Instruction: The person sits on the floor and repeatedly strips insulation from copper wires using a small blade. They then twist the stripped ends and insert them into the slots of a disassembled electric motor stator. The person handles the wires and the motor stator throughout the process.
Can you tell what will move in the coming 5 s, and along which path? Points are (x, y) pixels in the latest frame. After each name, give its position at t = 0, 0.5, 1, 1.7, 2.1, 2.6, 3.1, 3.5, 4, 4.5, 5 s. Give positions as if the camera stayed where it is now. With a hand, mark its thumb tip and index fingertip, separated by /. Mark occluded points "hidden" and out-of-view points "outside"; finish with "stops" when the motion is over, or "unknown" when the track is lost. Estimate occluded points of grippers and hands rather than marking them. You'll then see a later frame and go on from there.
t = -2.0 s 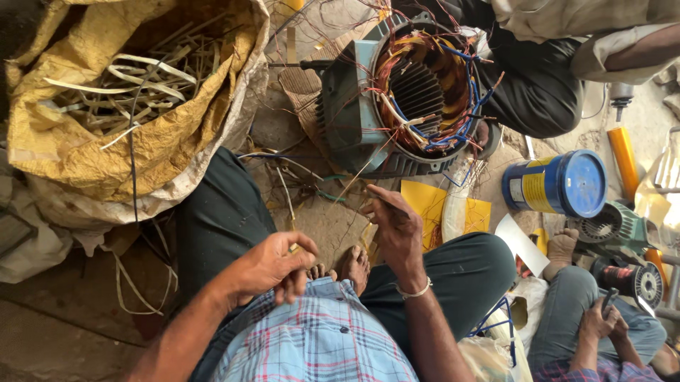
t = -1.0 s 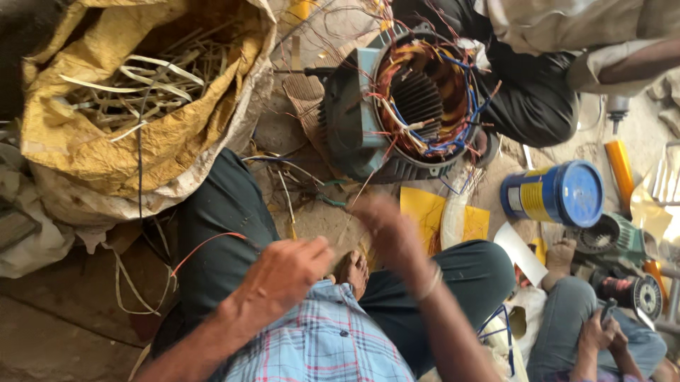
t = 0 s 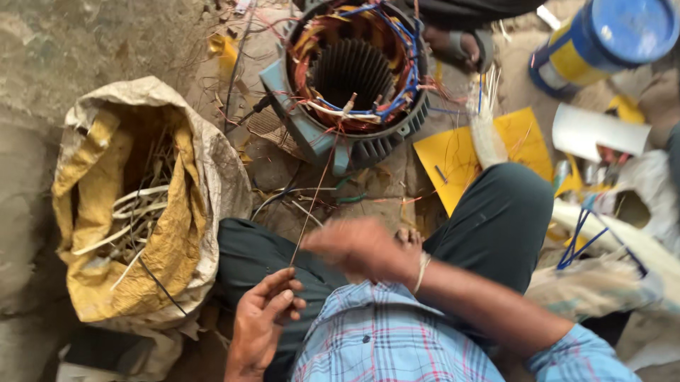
small flat blade: hidden (406, 152) (366, 187) (369, 179) (366, 183) (350, 201) (364, 181) (365, 180) (373, 197) (372, 187) (371, 177)
copper lead wire: hidden hidden hidden (338, 172) (335, 175) hidden hidden hidden (314, 185) (316, 191) (318, 197)
left hand: (290, 291)/(293, 270) (290, 233)/(294, 216) (360, 184)/(359, 176) (360, 189)/(360, 177) (318, 169)/(324, 164) (335, 175)/(331, 166) (329, 146)/(324, 139) (341, 115)/(336, 111) (305, 207)/(302, 194) (293, 252)/(295, 243) (311, 276)/(312, 265)
right hand: (330, 254)/(307, 241) (387, 149)/(388, 144) (354, 173)/(357, 168) (344, 188)/(344, 195) (338, 195)/(341, 203) (332, 215)/(333, 214) (345, 189)/(344, 190) (346, 185)/(348, 187) (370, 171)/(344, 185) (333, 239)/(324, 233) (348, 177)/(342, 165)

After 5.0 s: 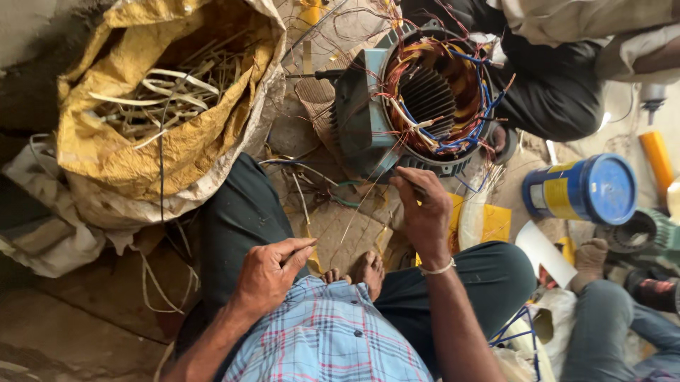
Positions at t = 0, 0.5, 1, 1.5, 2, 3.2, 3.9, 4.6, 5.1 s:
small flat blade: (416, 192) hidden hidden hidden hidden hidden hidden hidden (409, 177)
copper lead wire: (355, 183) (356, 190) (353, 193) (358, 187) (330, 217) (338, 196) (343, 196) (345, 188) (375, 204)
left hand: (310, 249)/(311, 240) (311, 251)/(312, 241) (310, 249)/(310, 242) (307, 249)/(307, 242) (307, 245)/(306, 239) (328, 225)/(318, 232) (321, 236)/(322, 241) (305, 230)/(321, 231) (340, 262)/(334, 261)
right hand: (396, 181)/(397, 168) (343, 234)/(333, 218) (353, 240)/(341, 221) (357, 221)/(347, 205) (362, 199)/(354, 182) (363, 182)/(356, 165) (372, 190)/(364, 178) (360, 224)/(345, 206) (396, 179)/(394, 171)

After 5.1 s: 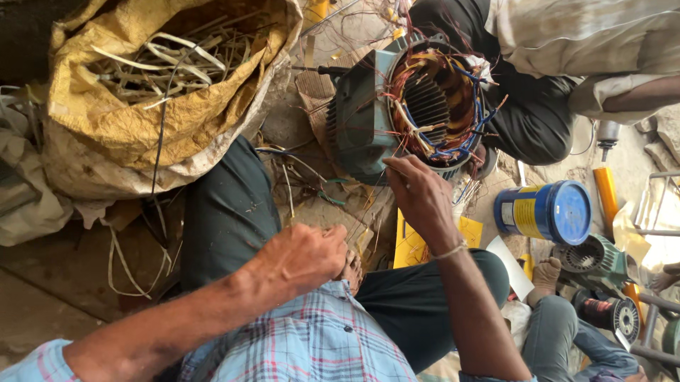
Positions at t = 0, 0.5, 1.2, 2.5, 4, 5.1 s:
small flat blade: (402, 177) (399, 179) hidden hidden (396, 193) hidden
copper lead wire: (368, 199) (363, 201) (348, 199) (345, 191) (353, 182) (332, 171)
left hand: (327, 253)/(322, 252) (316, 252)/(313, 252) (298, 240)/(304, 239) (297, 233)/(307, 234) (301, 226)/(309, 240) (278, 207)/(295, 212)
right hand: (389, 178)/(388, 170) (380, 190)/(376, 177) (349, 230)/(341, 212) (361, 191)/(355, 168) (384, 184)/(389, 167) (346, 188)/(345, 167)

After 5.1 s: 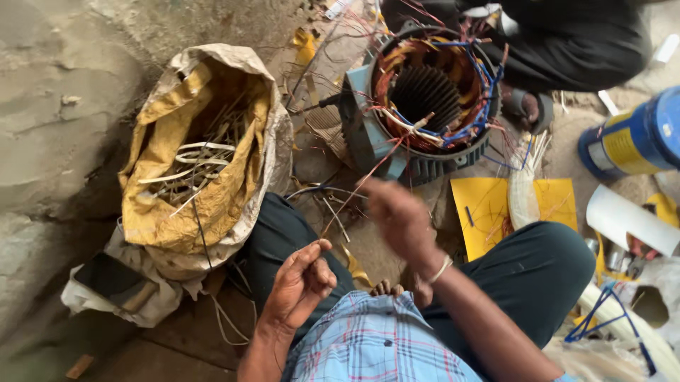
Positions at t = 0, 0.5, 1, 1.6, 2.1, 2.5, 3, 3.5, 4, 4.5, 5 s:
small flat blade: hidden hidden hidden (402, 206) (398, 211) (413, 210) (439, 192) (426, 190) (414, 187) hidden hidden
copper lead wire: (348, 197) (348, 205) (355, 199) (351, 172) (333, 176) (335, 185) (384, 207) (384, 219) (386, 227) (365, 221) (362, 201)
left hand: (310, 247)/(328, 246) (321, 250)/(340, 254) (324, 251)/(325, 247) (294, 213)/(305, 193) (280, 199)/(283, 178) (289, 214)/(293, 191) (387, 281)/(388, 275) (390, 288)/(391, 282) (370, 285)/(372, 273) (364, 270)/(351, 259) (353, 262)/(340, 247)
right hand: (363, 210)/(353, 192) (374, 204)/(364, 188) (351, 226)/(333, 211) (392, 207)/(383, 194) (389, 214)/(380, 201) (402, 213)/(395, 201) (421, 189)/(411, 174) (400, 216)/(383, 201) (404, 194)/(393, 180) (392, 203)/(380, 191) (384, 228)/(365, 209)

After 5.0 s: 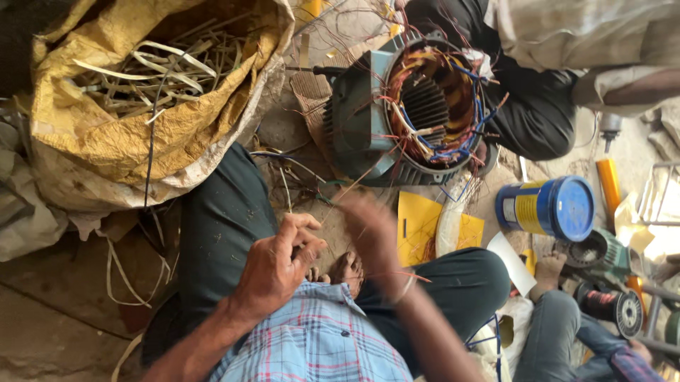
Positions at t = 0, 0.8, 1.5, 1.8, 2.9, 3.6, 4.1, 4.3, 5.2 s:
small flat blade: hidden hidden (333, 251) (350, 238) (402, 198) (365, 233) (338, 258) (394, 195) hidden
copper lead wire: (351, 186) (338, 188) (337, 187) (338, 187) (345, 190) (356, 206) (350, 206) (350, 211) (337, 200)
left hand: (321, 245)/(311, 225) (273, 206)/(282, 204) (274, 214)/(284, 213) (291, 221)/(301, 222) (307, 244)/(311, 244) (337, 280)/(332, 272) (321, 266)/(319, 263) (320, 266)/(322, 269) (292, 233)/(300, 238)
right hand: (354, 219)/(346, 195) (381, 182)/(384, 162) (326, 225)/(313, 202) (350, 199)/(340, 177) (388, 198)/(384, 183) (362, 234)/(350, 220) (352, 246)/(340, 226) (376, 205)/(366, 188) (359, 203)/(352, 185)

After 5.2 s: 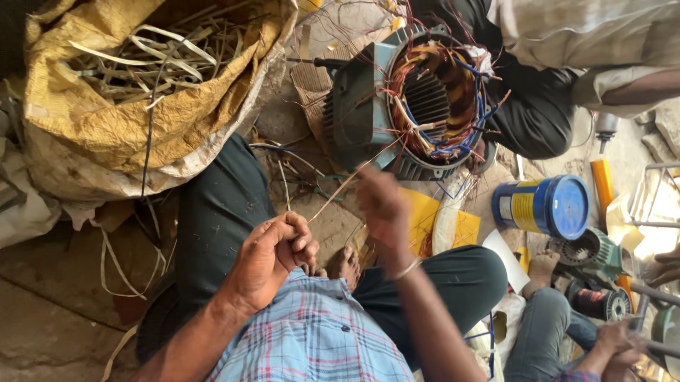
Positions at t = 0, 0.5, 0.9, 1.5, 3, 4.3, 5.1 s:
copper lead wire: (337, 192) (334, 174) (379, 205) (383, 199) (352, 181) (343, 190) (366, 176)
left hand: (291, 225)/(299, 230) (272, 200)/(272, 210) (358, 285)/(359, 275) (361, 292)/(353, 292) (313, 238)/(317, 245) (292, 239)/(299, 229) (358, 205)/(360, 192)
right hand: (359, 196)/(352, 177) (335, 210)/(318, 186) (417, 189)/(413, 177) (390, 241)/(374, 228) (378, 216)/(372, 196) (339, 241)/(332, 219) (403, 187)/(398, 185)

